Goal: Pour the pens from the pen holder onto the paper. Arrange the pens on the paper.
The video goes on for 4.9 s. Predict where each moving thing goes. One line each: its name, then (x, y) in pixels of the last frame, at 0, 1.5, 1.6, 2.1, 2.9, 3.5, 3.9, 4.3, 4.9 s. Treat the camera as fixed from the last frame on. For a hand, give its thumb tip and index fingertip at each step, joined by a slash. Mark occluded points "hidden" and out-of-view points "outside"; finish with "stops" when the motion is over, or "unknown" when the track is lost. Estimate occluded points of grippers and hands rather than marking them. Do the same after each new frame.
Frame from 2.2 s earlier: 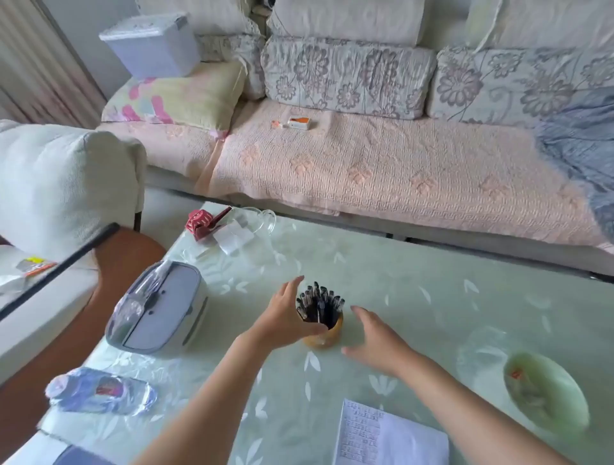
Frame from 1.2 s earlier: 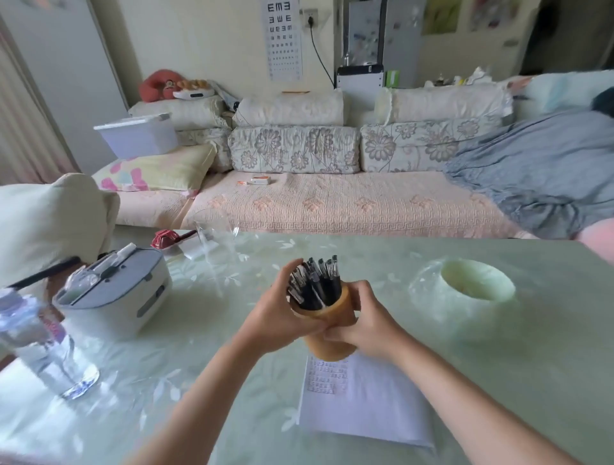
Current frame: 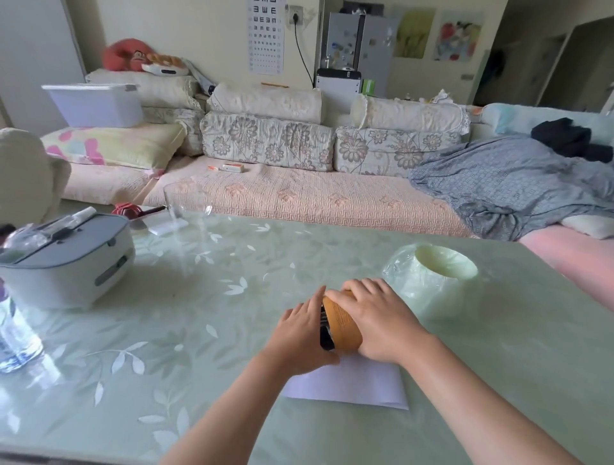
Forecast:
wooden pen holder: (342, 324) (347, 289) (323, 281) (253, 276) (237, 257) stops
bunch of gel pens: (325, 328) (325, 352) (325, 352) (325, 352) (325, 352) (327, 341) (322, 340) (318, 332) (316, 326)
left hand: (339, 355)/(322, 284) (354, 305)/(323, 262) (325, 290)/(300, 255) (254, 286)/(234, 248) (238, 263)/(216, 241) (317, 364)/(309, 302) (310, 374)/(306, 322) (312, 355)/(297, 309) (312, 348)/(308, 308)
right hand: (364, 337)/(329, 294) (332, 312)/(363, 257) (306, 299)/(338, 251) (248, 293)/(263, 257) (243, 277)/(263, 252) (336, 365)/(319, 318) (342, 368)/(328, 306) (343, 349)/(326, 314) (342, 329)/(332, 315)

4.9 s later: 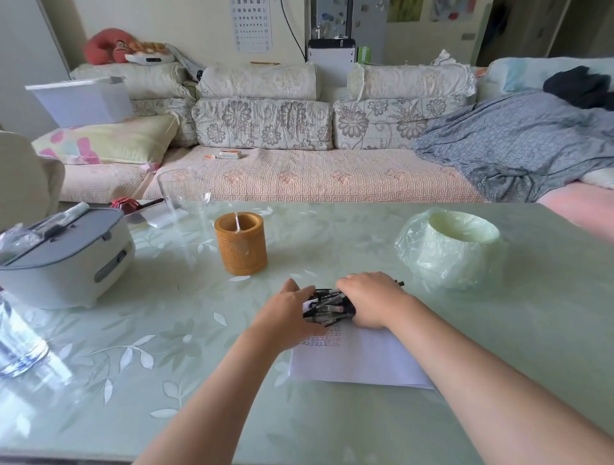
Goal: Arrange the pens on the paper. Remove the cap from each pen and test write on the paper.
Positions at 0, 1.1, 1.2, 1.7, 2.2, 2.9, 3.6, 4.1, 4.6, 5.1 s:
bunch of gel pens: (329, 306) (231, 319) (235, 317) (240, 331) (234, 332) (220, 331) (222, 322) stops
red gel pen: hidden hidden hidden hidden (263, 333) (263, 333) (255, 350) (262, 316) (308, 295) (336, 308)
clear pen cap with black clip: hidden hidden hidden hidden (249, 365) (249, 365) (247, 365) (241, 324) (279, 310) (307, 315)
white paper with writing: (360, 350) (360, 350) (360, 350) (360, 350) (360, 350) (360, 350) (360, 350) (360, 350) (371, 345) (379, 349)
left hand: (326, 328)/(318, 288) (230, 329)/(215, 307) (230, 329)/(213, 303) (244, 350)/(217, 294) (244, 329)/(232, 294) (218, 359)/(204, 362) (250, 338)/(233, 344) (238, 318)/(241, 318) (278, 306)/(281, 308) (312, 315)/(314, 311)
right hand: (356, 306)/(345, 293) (248, 304)/(219, 296) (252, 310)/(217, 290) (278, 315)/(253, 292) (273, 330)/(257, 288) (283, 332)/(284, 304) (270, 325)/(248, 337) (263, 317)/(256, 302) (333, 352)/(330, 320) (332, 314)/(322, 309)

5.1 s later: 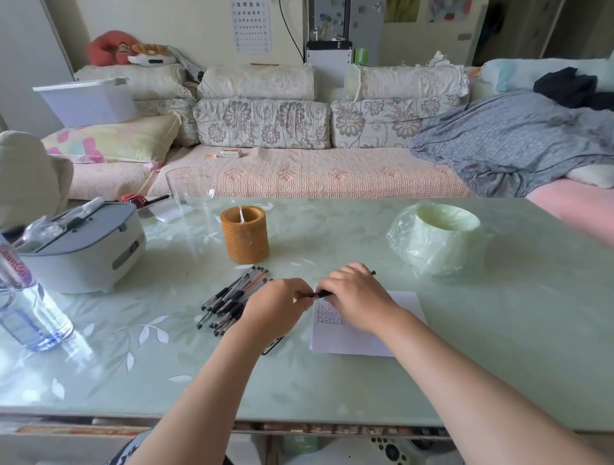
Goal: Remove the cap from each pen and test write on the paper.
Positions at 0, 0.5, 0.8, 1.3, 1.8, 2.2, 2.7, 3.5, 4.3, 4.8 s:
red gel pen: (332, 290) (343, 300) (342, 300) (342, 286) (344, 290) (347, 313) (354, 283) (354, 309) stops
clear pen cap with black clip: (306, 295) (324, 301) (321, 302) (317, 282) (307, 287) (304, 300) stops
white paper with writing: (369, 325) (366, 323) (363, 318) stops
left hand: (310, 295)/(312, 292) (268, 303)/(277, 294) (300, 287)/(303, 279) (323, 284)/(328, 283) (304, 289)/(306, 289) (300, 301)/(300, 290) (320, 319)/(323, 295) stops
right hand: (328, 296)/(319, 291) (328, 306)/(328, 290) (327, 303)/(320, 292) (329, 284)/(330, 290) (328, 287)/(324, 278) (354, 297)/(327, 288) (332, 296)/(323, 300) (321, 325)/(329, 322) (323, 326)/(335, 323) (325, 329)/(334, 325)

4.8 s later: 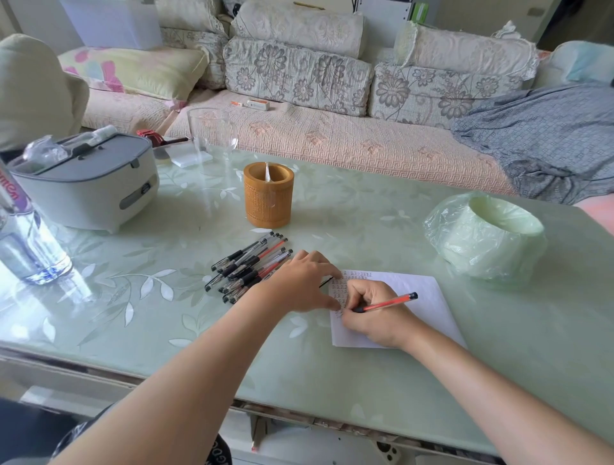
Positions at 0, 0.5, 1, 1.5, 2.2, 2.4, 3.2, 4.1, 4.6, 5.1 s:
red gel pen: (384, 304) (384, 307) (388, 302) (387, 277) (389, 267) (384, 272) (389, 289) (352, 251) (337, 235) (335, 238)
clear pen cap with black clip: (325, 281) (325, 281) (325, 282) (324, 279) (335, 257) (338, 266) (360, 301) (317, 240) (311, 224) hidden
left hand: (341, 306)/(342, 272) (341, 305)/(342, 272) (340, 305)/(342, 271) (321, 282)/(317, 264) (328, 259)/(332, 264) (335, 267)/(339, 267) (364, 295)/(355, 304) (298, 249)/(299, 242) (271, 254)/(265, 251) (249, 255)/(250, 254)
right hand: (345, 315)/(357, 313) (345, 316)/(356, 314) (347, 312)/(360, 310) (370, 273)/(350, 257) (371, 269)/(364, 262) (365, 277)/(358, 271) (341, 303)/(378, 301) (368, 259)/(357, 252) (350, 238)/(343, 237) (276, 236)/(263, 236)

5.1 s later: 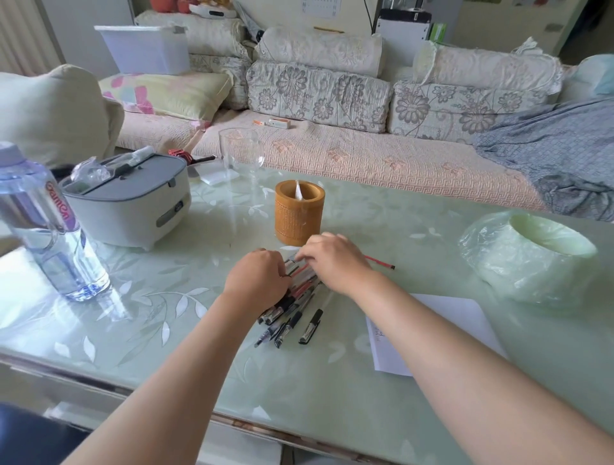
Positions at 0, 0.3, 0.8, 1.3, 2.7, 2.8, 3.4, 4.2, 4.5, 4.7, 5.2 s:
red gel pen: (297, 269) (295, 272) (294, 276) (304, 257) (412, 298) (411, 299) (429, 325) (428, 322) (430, 325) (432, 325) (430, 331)
clear pen cap with black clip: hidden hidden hidden (286, 256) (383, 290) (382, 291) (370, 312) stops
left hand: (281, 274)/(282, 273) (283, 274)/(284, 274) (288, 276)/(283, 274) (289, 250)/(285, 252) (386, 293)/(382, 298) (385, 294)/(383, 297) (367, 311)/(375, 303) (379, 326)/(380, 299) (382, 328)/(380, 298) stops
right hand: (308, 255)/(294, 255) (306, 263)/(292, 266) (300, 269)/(297, 268) (307, 260)/(308, 257) (389, 293)/(398, 305) (386, 296)/(391, 303) (412, 306)/(389, 291) (387, 333)/(393, 332) (388, 336)/(399, 334) (387, 334)/(401, 333) (390, 339)/(398, 337)

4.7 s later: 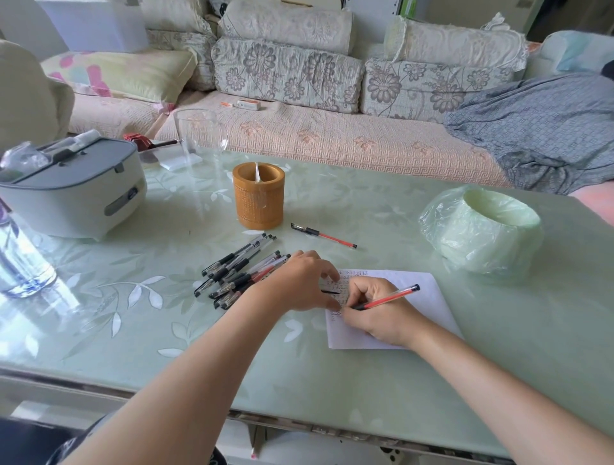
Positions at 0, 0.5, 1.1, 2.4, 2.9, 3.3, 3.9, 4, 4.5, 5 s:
red gel pen: (385, 299) (382, 305) (386, 303) (391, 290) (368, 286) (366, 267) (362, 270) (360, 272) (374, 280) (341, 258)
clear pen cap with black clip: (329, 291) (329, 291) (329, 291) (327, 291) (326, 281) (326, 267) (329, 273) (327, 275) (347, 292) (307, 248)
left hand: (341, 307)/(340, 275) (342, 307)/(341, 275) (342, 307)/(341, 276) (339, 301)/(339, 275) (318, 282)/(319, 275) (320, 271)/(319, 263) (323, 276)/(321, 269) (328, 279)/(326, 273) (352, 296)/(343, 292) (310, 246)/(308, 245)
right hand: (344, 311)/(356, 309) (347, 315)/(354, 313) (347, 316)/(354, 314) (351, 295)/(359, 294) (374, 270)/(353, 247) (358, 272)/(350, 265) (358, 272)/(347, 269) (355, 275)/(342, 271) (336, 295)/(370, 294) (362, 271)/(347, 258)

